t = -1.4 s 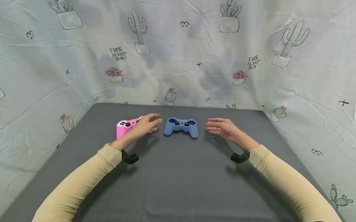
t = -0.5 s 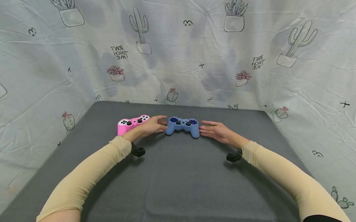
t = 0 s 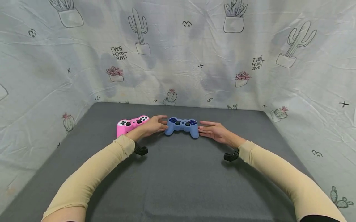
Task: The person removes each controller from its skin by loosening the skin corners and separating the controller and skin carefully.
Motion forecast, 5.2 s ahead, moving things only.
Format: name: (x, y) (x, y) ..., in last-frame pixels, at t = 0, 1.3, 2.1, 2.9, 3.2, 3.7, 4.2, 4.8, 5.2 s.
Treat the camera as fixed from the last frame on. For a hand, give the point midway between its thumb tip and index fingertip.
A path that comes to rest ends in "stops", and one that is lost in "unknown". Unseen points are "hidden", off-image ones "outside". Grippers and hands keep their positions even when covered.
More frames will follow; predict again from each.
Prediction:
blue game controller with silicone skin: (182, 125) (186, 126) (188, 140) (185, 142) (185, 142) (185, 142) (185, 141) (185, 144) (185, 145)
left hand: (165, 122) (169, 123) (169, 139) (167, 142) (168, 142) (167, 141) (168, 142) (171, 138) (171, 139)
right hand: (200, 126) (202, 127) (206, 143) (201, 145) (201, 145) (200, 143) (200, 142) (197, 138) (195, 138)

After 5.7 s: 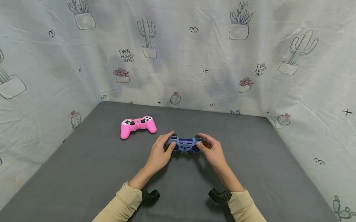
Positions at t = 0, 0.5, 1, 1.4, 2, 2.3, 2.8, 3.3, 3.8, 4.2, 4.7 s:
left hand: (173, 138) (176, 141) (177, 143) (178, 143) stops
right hand: (196, 140) (191, 143) (191, 146) (192, 145) (195, 143) (196, 143) (200, 142) (203, 141) (201, 144) (198, 143) (197, 145)

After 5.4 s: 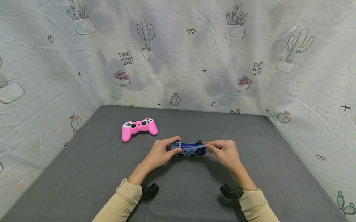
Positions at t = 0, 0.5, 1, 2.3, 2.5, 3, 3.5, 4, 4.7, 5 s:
right hand: (204, 146) (207, 149) (202, 150) (194, 145) stops

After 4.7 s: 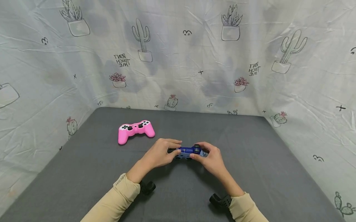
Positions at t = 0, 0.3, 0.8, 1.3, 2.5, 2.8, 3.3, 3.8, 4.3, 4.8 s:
left hand: (180, 150) (180, 148) (180, 147) (173, 140) (168, 143) (169, 144) (165, 147) (165, 147) (169, 146) (169, 149)

